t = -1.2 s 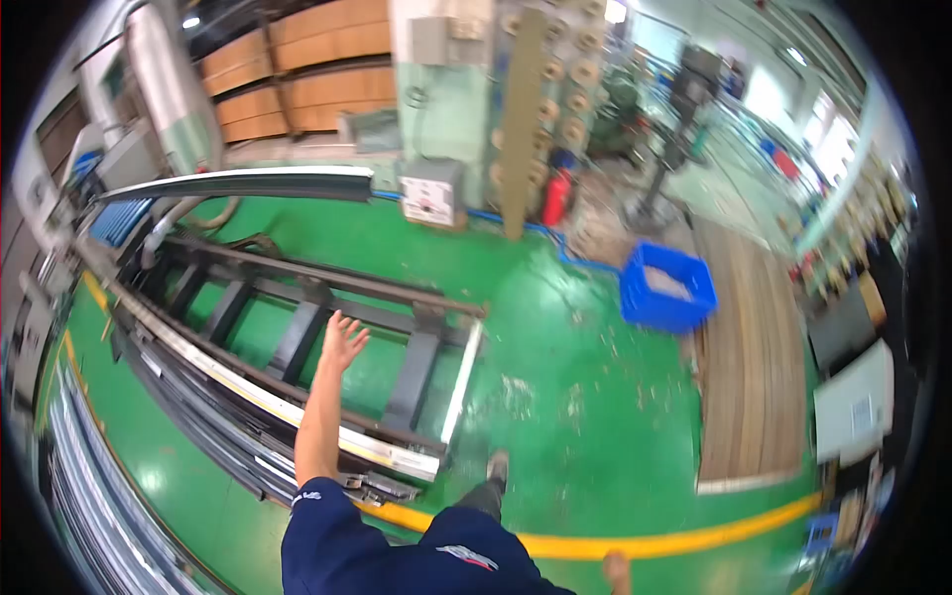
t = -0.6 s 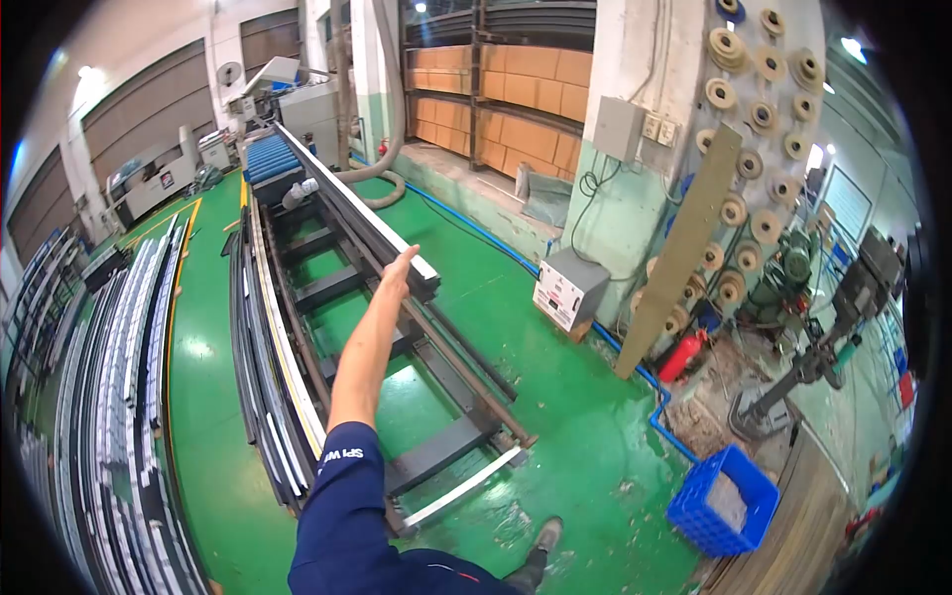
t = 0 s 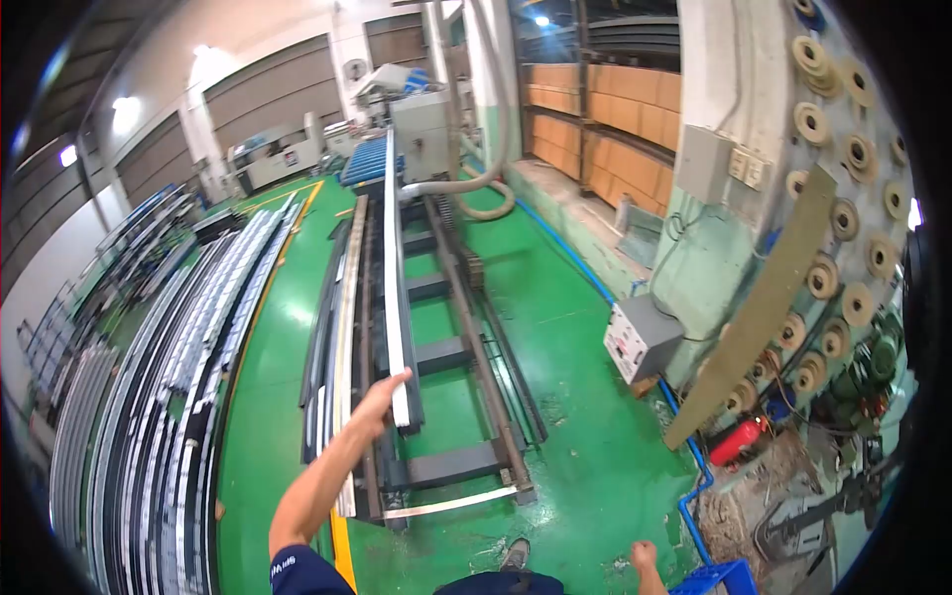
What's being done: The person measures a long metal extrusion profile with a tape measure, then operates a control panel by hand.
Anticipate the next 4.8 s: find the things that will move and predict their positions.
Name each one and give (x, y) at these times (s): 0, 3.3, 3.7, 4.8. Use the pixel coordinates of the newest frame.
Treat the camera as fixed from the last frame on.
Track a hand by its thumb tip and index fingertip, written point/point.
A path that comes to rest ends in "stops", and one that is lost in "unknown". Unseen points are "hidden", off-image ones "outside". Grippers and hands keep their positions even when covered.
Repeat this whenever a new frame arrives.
long black profile with white film strip: (397, 268) hidden (173, 439) (208, 319)

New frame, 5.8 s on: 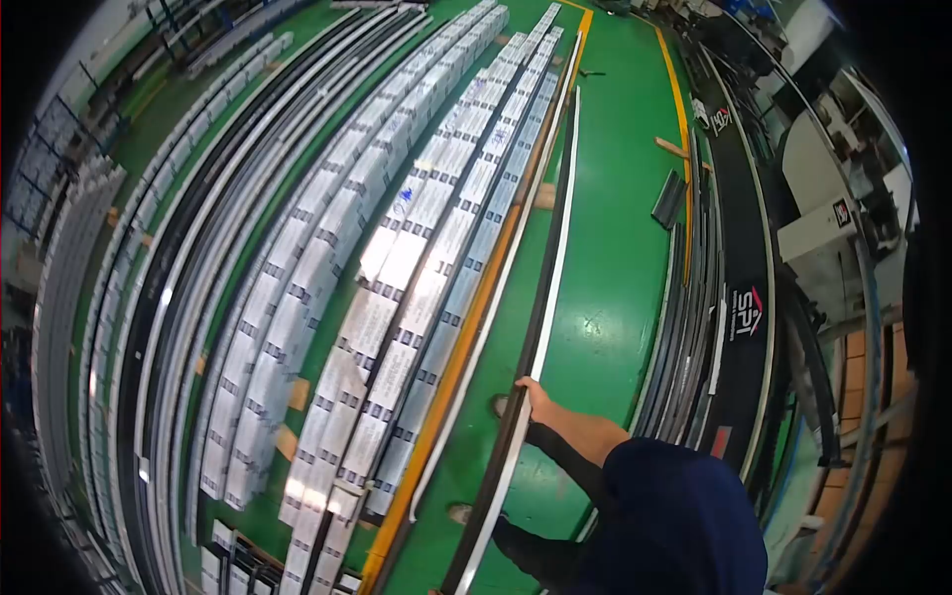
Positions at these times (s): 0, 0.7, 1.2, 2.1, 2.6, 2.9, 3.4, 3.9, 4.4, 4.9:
long black profile with white film strip: (525, 387) (463, 503) (450, 488) (465, 441) (465, 435) (472, 183) stops
left hand: outside/(432, 593) (461, 529)/(451, 517) (449, 509)/(439, 501) (446, 502)/(436, 494) (447, 485)/(437, 474) (465, 481)/(449, 476) (566, 364)/(551, 357) (606, 288)/(591, 286) (634, 118)/(626, 119) (651, 116)/(645, 120)
right hand: (515, 382)/(507, 388) (535, 466)/(526, 445) (546, 461)/(535, 446) (540, 457)/(542, 444) (548, 447)/(550, 437) (547, 448)/(551, 440) (622, 445)/(619, 441) (696, 396)/(677, 411) (729, 268)/(714, 291) (755, 181)/(751, 200)

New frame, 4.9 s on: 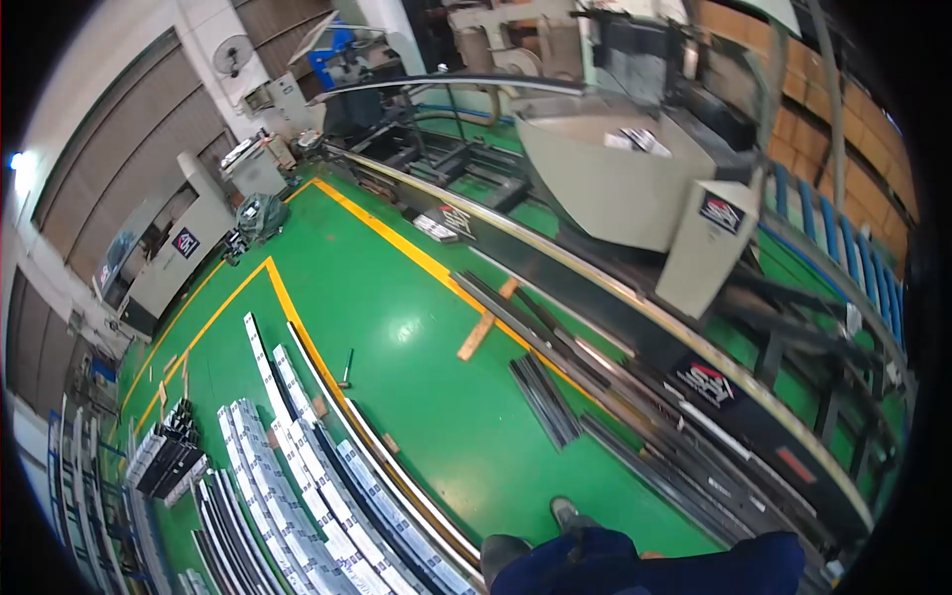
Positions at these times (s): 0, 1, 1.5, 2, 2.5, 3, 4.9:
yellow tape measure: hidden (363, 278) (345, 227) (349, 195) (380, 174) (400, 163) (434, 100)
left hand: (496, 573)/(497, 574) (343, 291)/(364, 304) (344, 228)/(354, 232) (346, 195)/(352, 199) (363, 167)/(364, 169) (394, 150)/(395, 152) (373, 79)/(379, 77)
right hand: (663, 570)/(671, 569) (367, 284)/(372, 287) (333, 223)/(346, 222) (340, 190)/(350, 191) (371, 166)/(380, 169) (393, 159)/(403, 160) (435, 119)/(441, 120)

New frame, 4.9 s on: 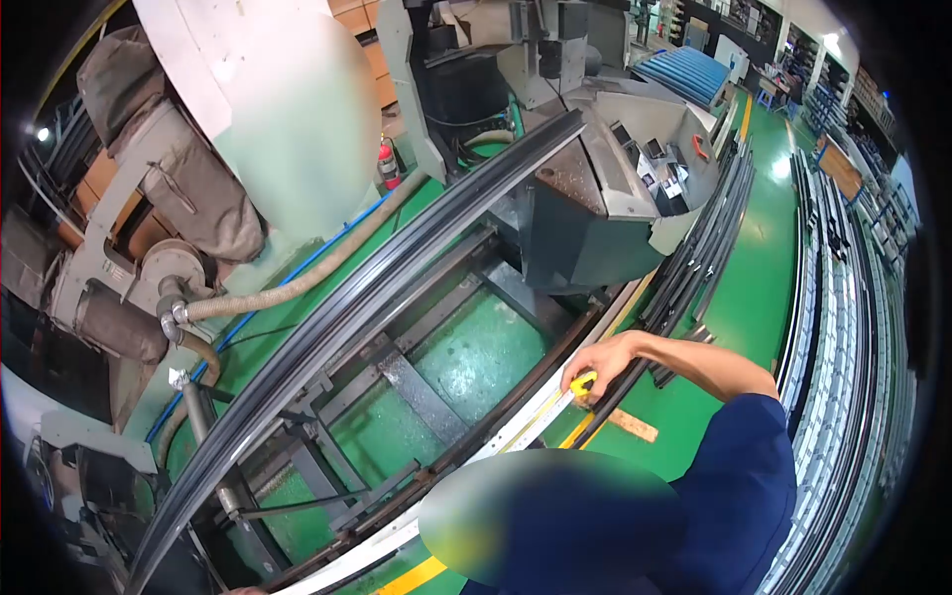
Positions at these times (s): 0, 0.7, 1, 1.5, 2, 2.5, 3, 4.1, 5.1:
yellow tape measure: (583, 384) (604, 305) (554, 315) (406, 417) (404, 363) (328, 508) hidden hidden hidden
left hand: outside/(229, 590) (269, 401)/(277, 394) (288, 413)/(298, 408) (330, 457)/(338, 445) (171, 565)/(170, 563) (155, 589)/(155, 589) (142, 591)/(142, 592) (136, 579)/(134, 579) unknown
right hand: (591, 402)/(563, 395) (600, 314)/(591, 318) (548, 325)/(540, 328) (400, 434)/(388, 423) (483, 288)/(466, 281) (515, 293)/(492, 269) (334, 437)/(332, 420) (197, 521)/(203, 510) unknown

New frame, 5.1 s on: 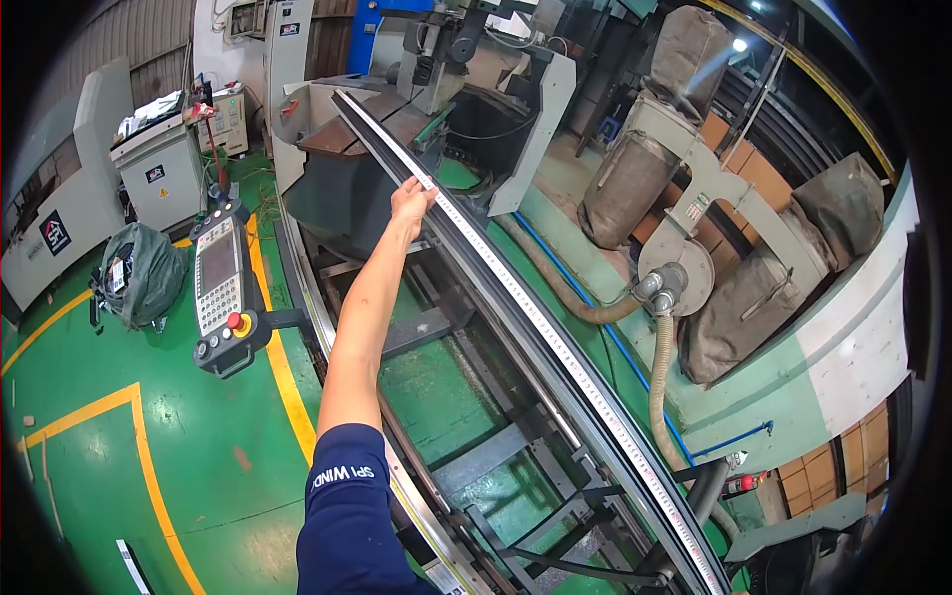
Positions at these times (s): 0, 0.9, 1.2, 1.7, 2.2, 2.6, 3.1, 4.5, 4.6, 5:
yellow tape measure: hidden hidden outside outside (734, 585) outside hidden hidden hidden hidden

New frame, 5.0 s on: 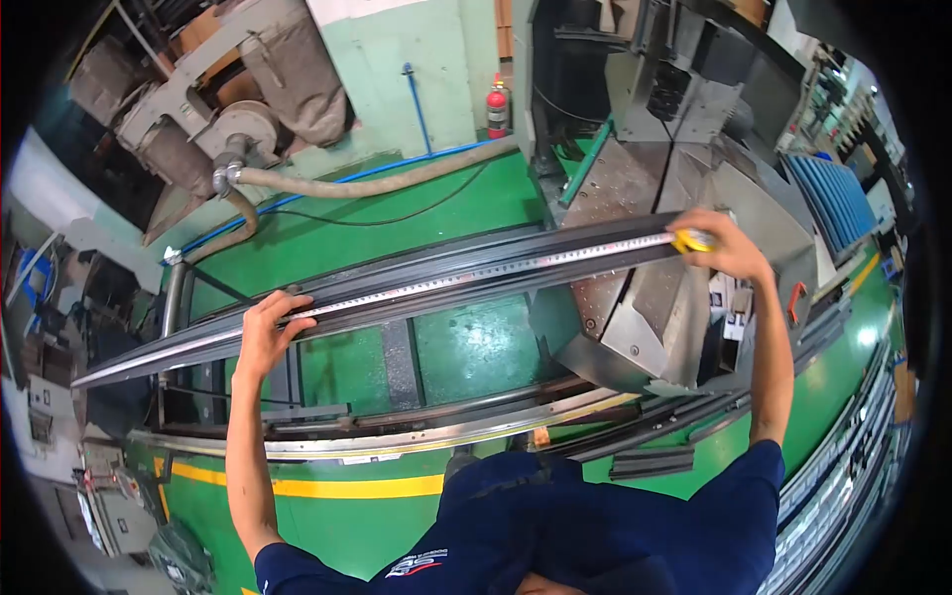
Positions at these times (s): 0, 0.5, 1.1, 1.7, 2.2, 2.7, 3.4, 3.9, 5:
yellow tape measure: (690, 241) (740, 262) (733, 248) (749, 243) (738, 229) (735, 229) (733, 226) (738, 233) (750, 263)
long dark grey metal profile: (350, 300) (350, 300) (350, 300) (350, 300) (350, 300) (350, 300) (350, 300) (350, 300) (469, 315)
left hand: (311, 323)/(306, 300) (309, 325)/(302, 300) (307, 328)/(303, 305) (302, 324)/(300, 307) (306, 322)/(301, 307) (311, 320)/(306, 302) (305, 326)/(300, 305) (564, 310)/(543, 235) (506, 325)/(516, 298)
right hand: (691, 263)/(674, 229) (731, 246)/(729, 222) (725, 233)/(724, 215) (740, 237)/(743, 226) (734, 234)/(737, 224) (736, 233)/(738, 224) (735, 232)/(737, 223) (736, 235)/(738, 222) (744, 266)/(743, 254)

